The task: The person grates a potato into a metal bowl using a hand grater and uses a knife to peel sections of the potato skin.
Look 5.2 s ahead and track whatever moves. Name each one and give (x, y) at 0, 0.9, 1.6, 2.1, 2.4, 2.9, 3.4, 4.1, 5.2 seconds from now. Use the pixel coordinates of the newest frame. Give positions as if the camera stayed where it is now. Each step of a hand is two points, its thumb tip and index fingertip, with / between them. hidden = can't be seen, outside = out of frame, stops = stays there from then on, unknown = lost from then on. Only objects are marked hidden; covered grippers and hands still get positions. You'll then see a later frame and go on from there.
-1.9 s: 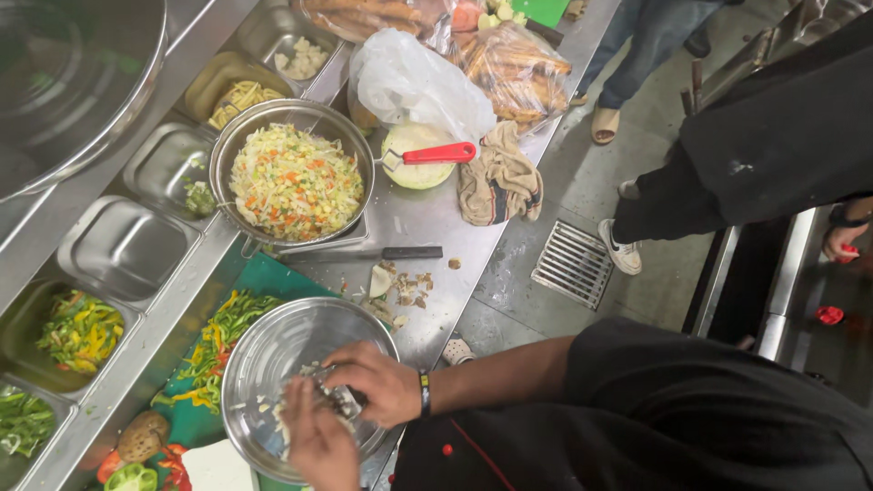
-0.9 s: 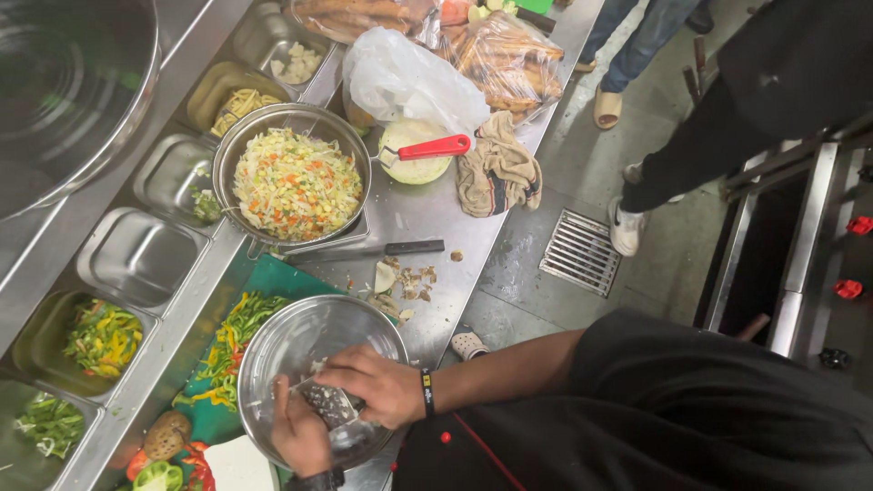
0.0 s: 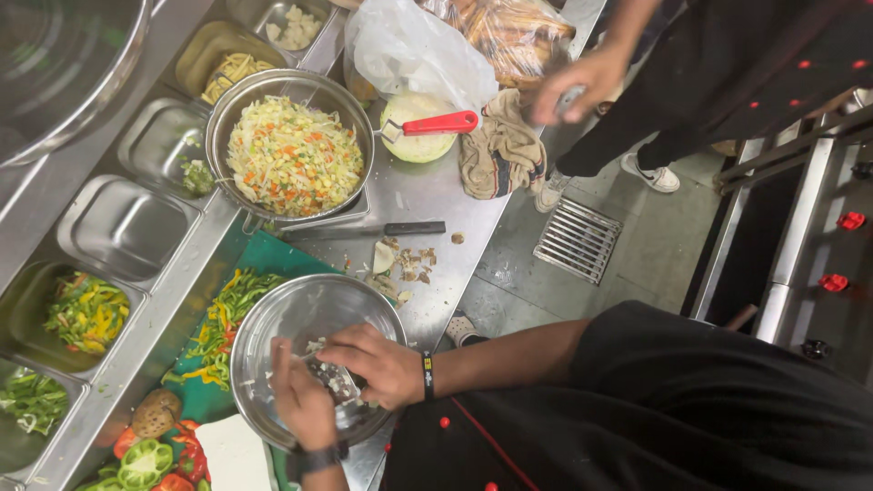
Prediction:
flat metal hand grater: (334, 378) (350, 377) (356, 377) (340, 376) (342, 375) (366, 372) (348, 376) (344, 365) (351, 360)
left hand: (301, 366)/(293, 342) (329, 375)/(319, 349) (336, 365)/(327, 336) (306, 360)/(296, 338) (306, 363)/(296, 341) (339, 356)/(327, 327) (314, 359)/(300, 335) (290, 353)/(301, 346) (328, 341)/(304, 316)
right hand: (355, 399)/(326, 353) (370, 388)/(335, 344) (365, 408)/(342, 345) (361, 395)/(339, 344) (361, 394)/(340, 341) (369, 386)/(342, 340) (374, 405)/(344, 343) (368, 381)/(346, 327) (357, 375)/(333, 330)

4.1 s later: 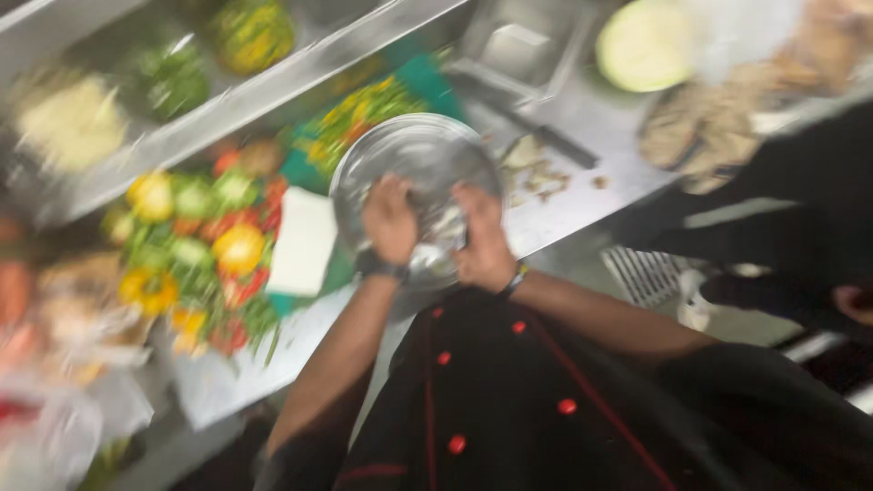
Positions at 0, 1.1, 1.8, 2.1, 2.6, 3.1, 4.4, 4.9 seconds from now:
flat metal hand grater: (436, 225) (449, 222) (435, 231) (439, 230) (438, 225) (428, 225) (428, 223) (447, 211)
small peeled potato piece: hidden hidden (419, 199) (428, 208) (420, 199) (395, 193) hidden hidden
left hand: (393, 187)/(402, 188) (431, 197)/(420, 163) (426, 196)/(409, 166) (435, 205)/(418, 169) (426, 191)/(413, 157) (404, 182)/(387, 151) (395, 194)/(379, 169) (384, 218)/(376, 207)
right hand: (446, 252)/(460, 192) (443, 241)/(452, 185) (456, 251)/(441, 246) (452, 248)/(438, 228) (451, 244)/(441, 191) (452, 245)/(443, 192) (461, 243)/(452, 187) (491, 239)/(481, 216)

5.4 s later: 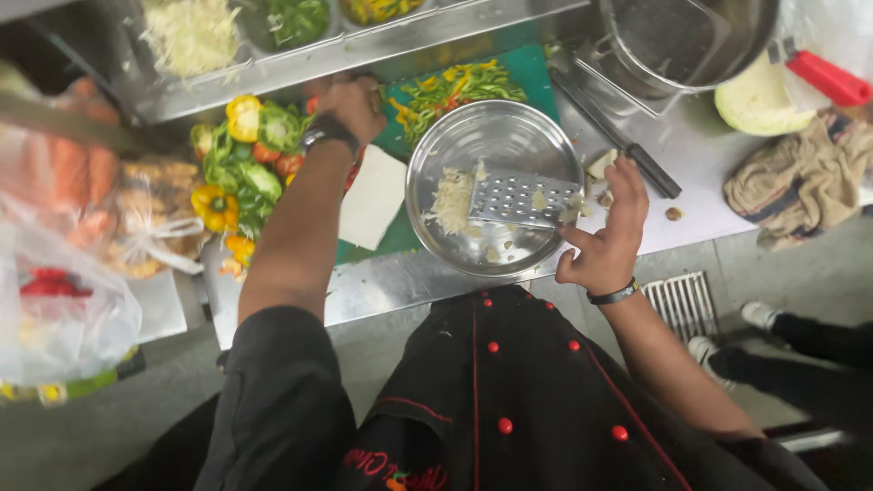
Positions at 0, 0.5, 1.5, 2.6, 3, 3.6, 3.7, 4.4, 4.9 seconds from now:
flat metal hand grater: (525, 200) (582, 195) stops
whole boiled potato: (368, 93) (690, 176) (734, 209) (705, 234) (699, 231) (706, 227) (712, 228) (718, 236) (697, 235)
left hand: (376, 117)/(370, 83) (646, 201)/(639, 163) (667, 216)/(670, 200) (654, 218)/(664, 204) (601, 186)/(609, 185) (621, 209)/(625, 202) (606, 190)/(611, 184) (676, 225)/(679, 206) (615, 178)/(625, 175)
right hand: (566, 249)/(564, 234) (608, 223)/(614, 211) (659, 224)/(703, 182) (653, 261)/(651, 272) (672, 267)/(676, 206) (662, 248)/(668, 255) (671, 257)/(697, 210) (701, 231)/(676, 207) (707, 223)/(657, 208)

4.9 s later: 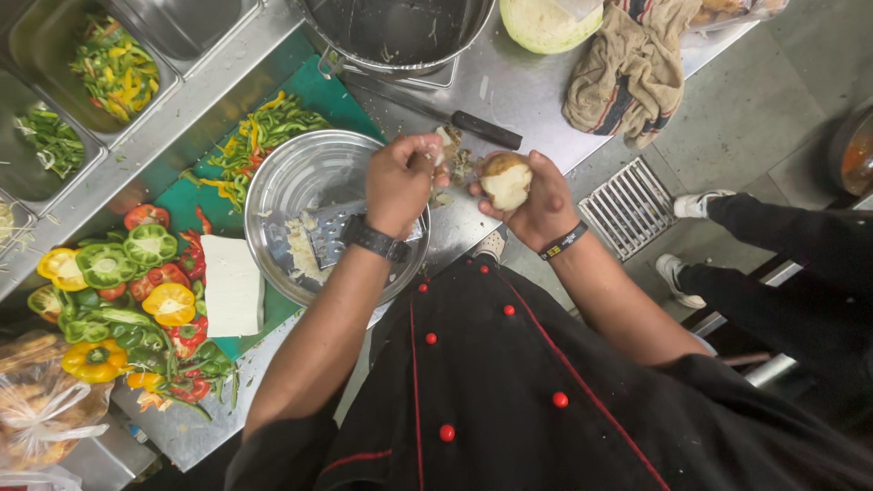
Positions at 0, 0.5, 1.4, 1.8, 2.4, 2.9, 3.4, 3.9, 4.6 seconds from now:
whole boiled potato: (506, 181) (504, 184) (510, 179) (503, 182) (503, 186) (522, 187) (515, 200) (526, 185) (525, 179)
left hand: (436, 151)/(445, 143) (492, 186)/(491, 177) (467, 166)/(466, 159) (489, 178)/(487, 163) (468, 168)/(473, 160) (501, 197)/(497, 172) (488, 197)/(494, 183) (451, 172)/(461, 168) (461, 179)/(462, 164)
right hand: (532, 152)/(490, 157) (509, 212)/(499, 211) (522, 187)/(507, 159) (519, 200)/(504, 194) (519, 208)/(510, 210) (517, 208)/(521, 217) (516, 226)/(529, 220) (567, 150)/(532, 155) (549, 141)/(535, 150)

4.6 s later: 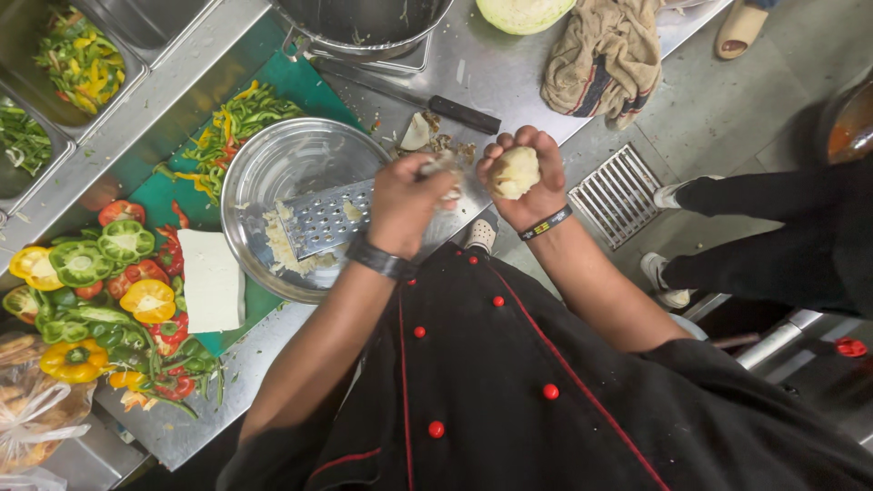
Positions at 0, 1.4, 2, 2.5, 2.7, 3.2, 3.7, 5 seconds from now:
whole boiled potato: (514, 172) (488, 169) (495, 173) (491, 170) (488, 171) (487, 174) (493, 174) (491, 155)
left hand: (450, 174)/(450, 159) (434, 151)/(436, 144) (470, 172)/(471, 165) (479, 175)/(470, 156) (471, 166)/(465, 156) (436, 156)/(439, 149) (458, 163)/(457, 155) (471, 167)/(462, 154)
right hand: (538, 133)/(524, 143) (515, 144)/(488, 145) (497, 186)/(487, 159) (507, 160)/(486, 149) (499, 157)/(486, 148) (506, 155)/(478, 166) (510, 156)/(480, 162) (488, 164)/(501, 145)

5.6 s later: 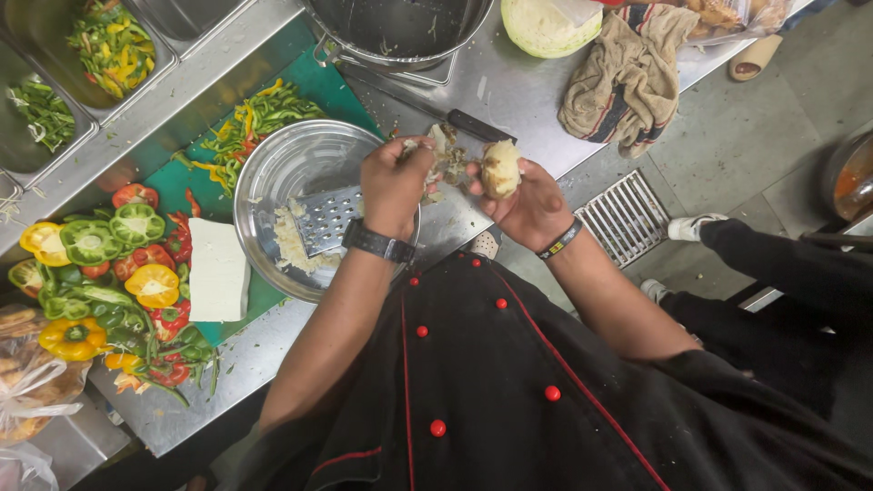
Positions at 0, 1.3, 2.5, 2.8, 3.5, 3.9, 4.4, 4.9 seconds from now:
whole boiled potato: (499, 169) (498, 166) (506, 166) (511, 168) (520, 165) (518, 164) (508, 166) (514, 174)
left hand: (435, 151)/(437, 148) (486, 186)/(476, 176) (461, 155)/(475, 164) (499, 179)/(491, 166) (505, 177)/(495, 165) (449, 150)/(454, 148) (487, 175)/(481, 156) (442, 152)/(446, 146)
right hand: (520, 159)/(489, 155) (486, 195)/(487, 176) (522, 162)/(509, 146) (518, 171)/(511, 145) (520, 168)/(522, 137) (536, 157)/(517, 146) (514, 161)/(516, 149) (539, 153)/(510, 159)

